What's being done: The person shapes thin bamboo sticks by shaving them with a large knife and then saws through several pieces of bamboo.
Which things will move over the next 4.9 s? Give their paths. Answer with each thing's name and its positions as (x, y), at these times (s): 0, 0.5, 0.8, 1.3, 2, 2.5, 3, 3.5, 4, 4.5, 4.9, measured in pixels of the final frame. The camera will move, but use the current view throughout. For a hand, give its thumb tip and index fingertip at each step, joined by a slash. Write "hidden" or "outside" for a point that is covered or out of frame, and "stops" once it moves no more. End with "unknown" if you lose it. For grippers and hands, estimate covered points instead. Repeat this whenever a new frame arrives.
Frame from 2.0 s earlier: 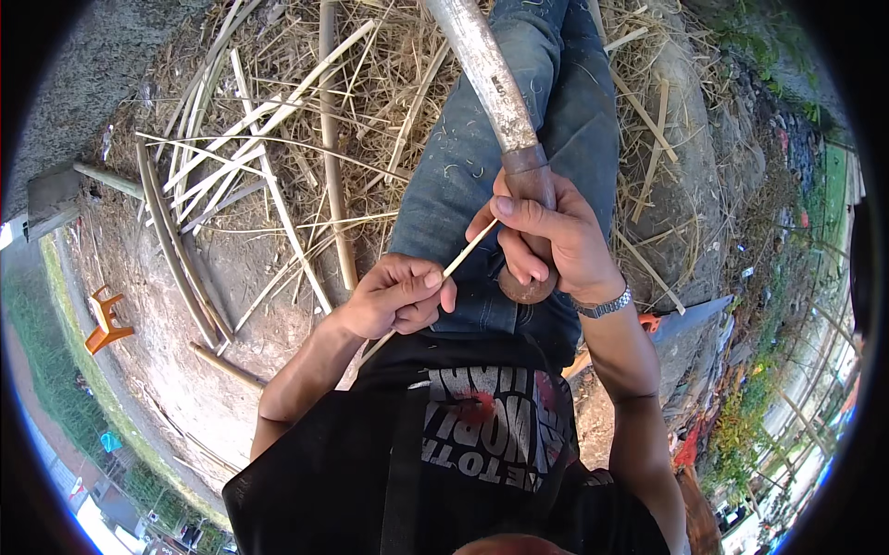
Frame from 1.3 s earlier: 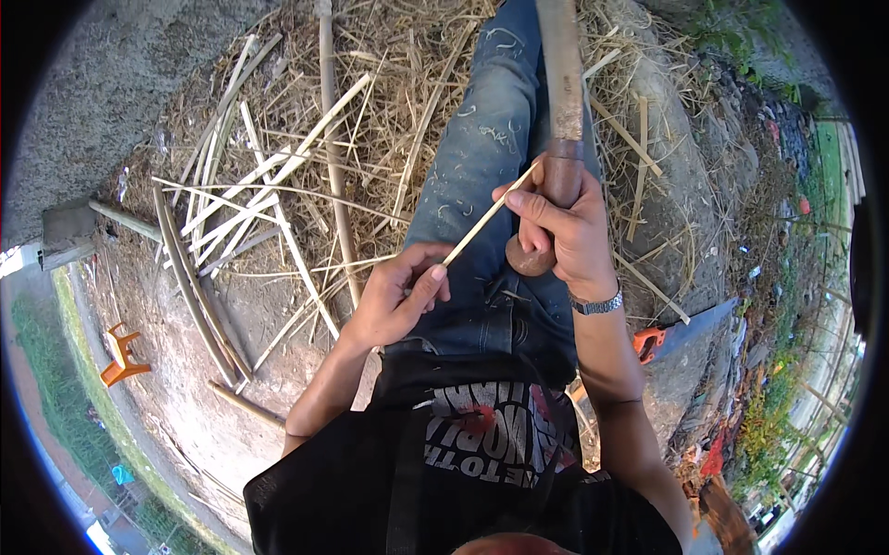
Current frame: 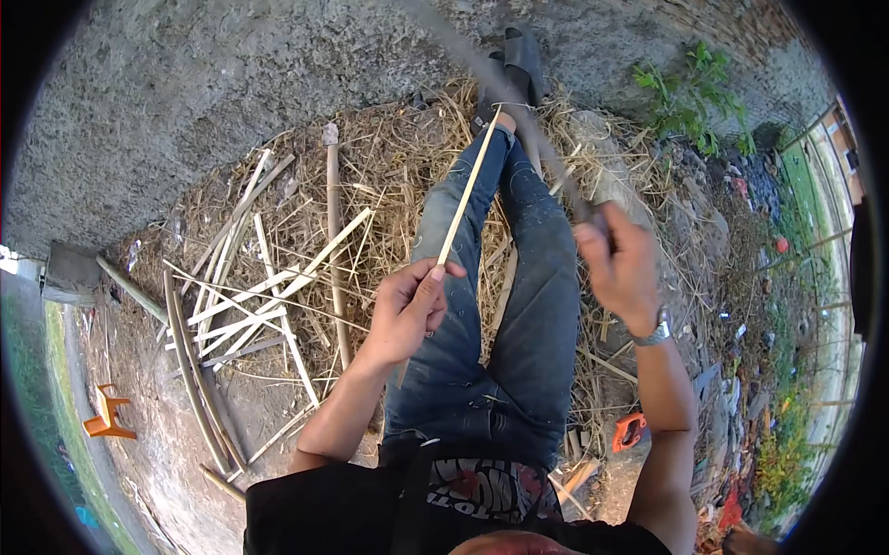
large machete with wooden handle: (514, 104) (647, 78) (526, 115) (623, 93) (457, 203) (559, 126) (579, 107) (508, 164) (524, 207) (461, 210) (438, 268)
thin bamboo stick: (450, 239) (446, 319) (447, 251) (426, 300) (463, 266) (451, 270) (441, 303) (412, 249) (453, 317) (456, 275) (468, 294)
left hand: (440, 265)/(459, 269) (430, 348)/(447, 362) (437, 283)/(451, 266) (419, 329)/(432, 317) (451, 305)/(462, 291) (449, 288)/(450, 270) (431, 334)/(443, 326) (459, 252)/(465, 241) (423, 311)/(430, 302) (437, 298)/(453, 316) (457, 319)/(466, 336)
right hand: (575, 226)/(592, 230) (661, 138)/(671, 162) (597, 232)/(618, 233) (642, 162)/(650, 183) (546, 276)/(575, 252) (604, 229)/(619, 238) (596, 192)/(618, 196) (511, 275)/(533, 254) (559, 287)/(575, 267) (511, 276)/(541, 248) (502, 308)/(530, 286)

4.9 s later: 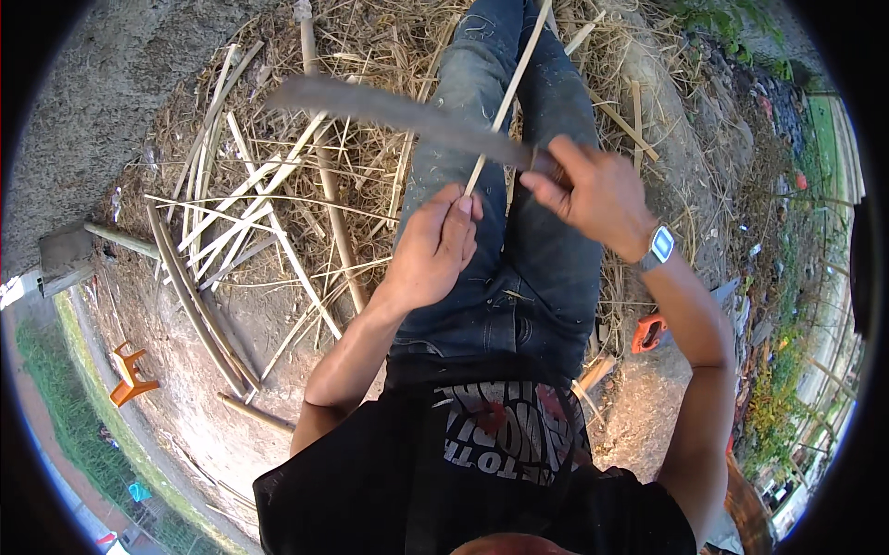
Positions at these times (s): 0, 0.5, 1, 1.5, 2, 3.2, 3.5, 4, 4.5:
large machete with wooden handle: (438, 128) (420, 186) (454, 150) (445, 129) (658, 40) (592, 51) (405, 177) (608, 14) (424, 102)
thin bamboo stick: (481, 160) (483, 171) (463, 177) (469, 188) (434, 187) (460, 167) (476, 157) (430, 177) (488, 124)
left hand: (467, 193)/(479, 216) (462, 204)/(473, 226) (448, 209)/(459, 233) (453, 221)/(460, 246) (406, 229)/(416, 254) (437, 202)/(432, 222) (451, 174)/(453, 204) (411, 223)/(416, 262) (472, 172)/(484, 191)
right hand: (527, 179)/(561, 153) (523, 226)/(551, 190) (552, 171)/(577, 132) (526, 166)/(559, 146) (665, 64)/(646, 95) (610, 94)/(607, 121) (511, 229)/(545, 201) (614, 77)/(614, 104) (519, 190)/(551, 168)

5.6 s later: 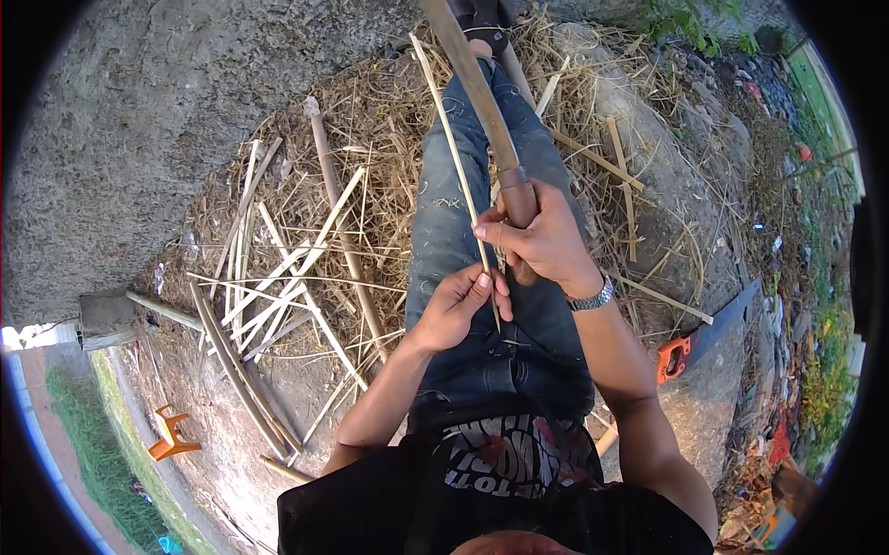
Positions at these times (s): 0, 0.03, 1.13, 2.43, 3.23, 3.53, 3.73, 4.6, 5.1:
large machete with wooden handle: (489, 118) (485, 119) (472, 245) (472, 245) (479, 249) (634, 234) (674, 264) (658, 238) (654, 237)
thin bamboo stick: (465, 187) (462, 188) (340, 221) (423, 204) (371, 156) (584, 71) (630, 141) (618, 173) (616, 170)
left hand: (489, 272)/(508, 288) (491, 274)/(510, 290) (317, 207)/(324, 197) (415, 227)/(436, 220) (374, 172)/(389, 168) (585, 82)/(576, 81) (658, 149)/(643, 149) (636, 179)/(624, 178) (638, 178)/(628, 177)
right hand: (482, 223)/(500, 206) (481, 227)/(498, 210) (547, 224)/(549, 180) (479, 290)/(512, 175) (531, 276)/(534, 265) (618, 289)/(623, 283) (655, 285)/(642, 289) (649, 254)/(632, 263) (647, 254)/(631, 265)

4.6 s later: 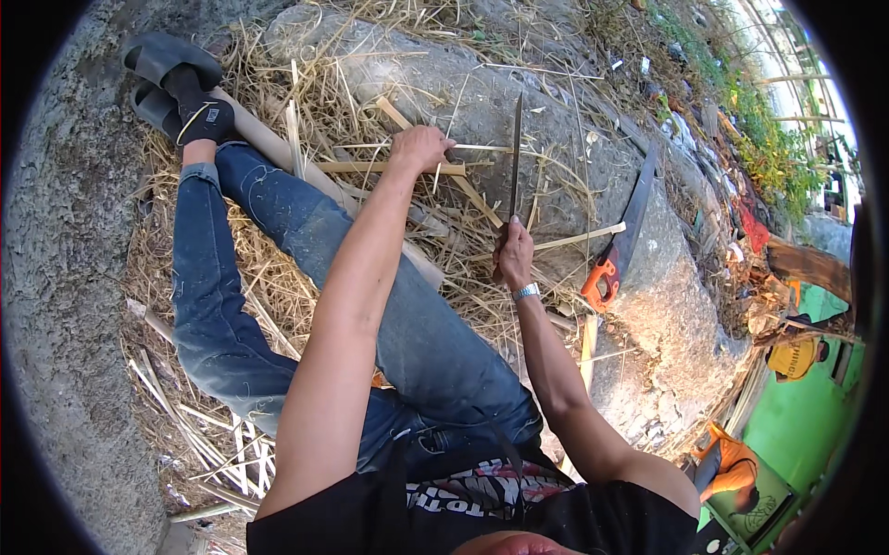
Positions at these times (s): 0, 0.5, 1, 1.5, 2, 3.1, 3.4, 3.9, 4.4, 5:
large machete with wooden handle: (514, 187) (510, 193) (525, 209) (515, 210) (524, 206) (550, 194) (511, 202) (538, 174) (508, 203) (508, 196)
right hand: (514, 213)/(501, 231) (511, 221)/(501, 236) (535, 227)/(511, 245) (520, 234)/(495, 251) (512, 226)/(506, 244) (551, 220)/(516, 232) (506, 234)/(500, 247) (534, 209)/(511, 227) (517, 224)/(496, 246) (509, 219)/(496, 239)

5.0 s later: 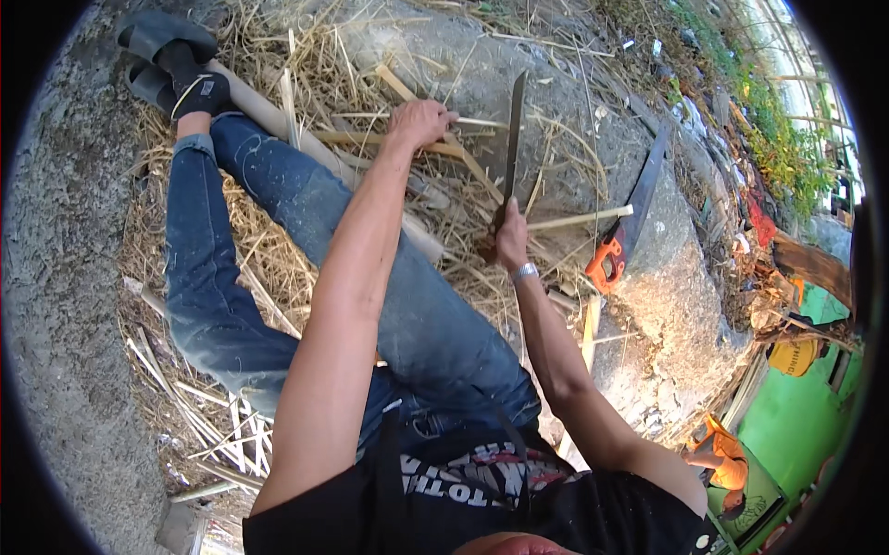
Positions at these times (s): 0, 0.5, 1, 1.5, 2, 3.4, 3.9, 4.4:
large machete with wooden handle: (511, 166) (534, 172) (565, 168) (572, 152) (409, 552) stops
thin bamboo stick: (425, 118) (428, 116) (435, 108) (275, 260) (272, 430) (300, 426) (311, 454) (316, 467)
left hand: (457, 111)/(443, 118) (452, 109)/(441, 115) (460, 101)/(448, 106) (265, 259)/(258, 268) (269, 419)/(264, 421) (299, 422)/(296, 429) (309, 429)/(319, 427) (340, 421)/(344, 412)
right hand: (512, 191)/(498, 212) (528, 191)/(510, 201) (561, 200)/(528, 213) (554, 148)/(568, 157) (378, 370)/(361, 355) (364, 362)/(373, 354) (378, 432)/(390, 446) (346, 419)/(346, 416)

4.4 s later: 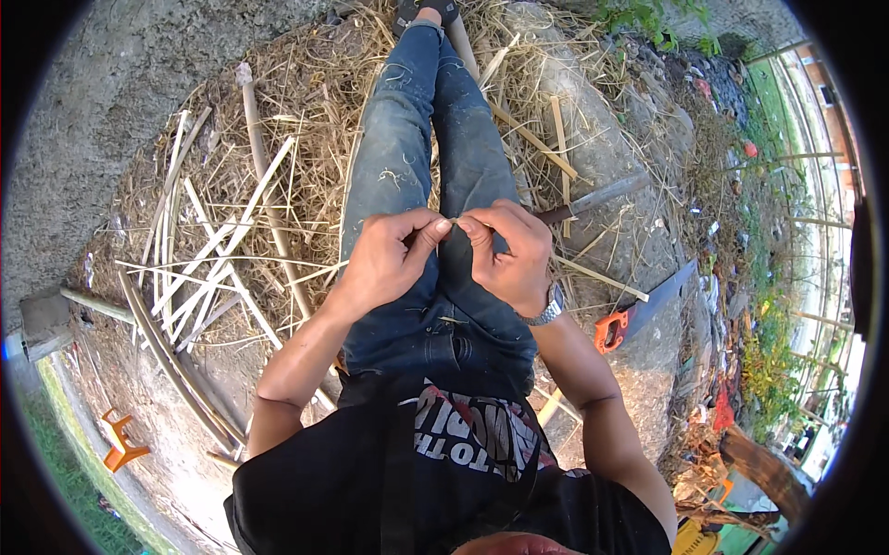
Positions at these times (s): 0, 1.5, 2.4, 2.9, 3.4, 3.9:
large machete with wooden handle: (583, 204) (599, 190) (433, 141) (421, 147) (414, 143) (403, 123)
thin bamboo stick: (358, 258) (309, 201) (337, 180) (332, 177) (332, 181) (336, 212)
left hand: (446, 221)/(441, 227) (357, 163)/(354, 156) (394, 129)/(393, 146) (395, 140)/(393, 135) (402, 149)/(396, 143) (398, 152)/(393, 162)
right hand: (466, 214)/(470, 210) (569, 221)/(582, 221) (476, 213)/(486, 189) (465, 220)/(475, 195) (447, 197)/(457, 172) (439, 193)/(444, 171)

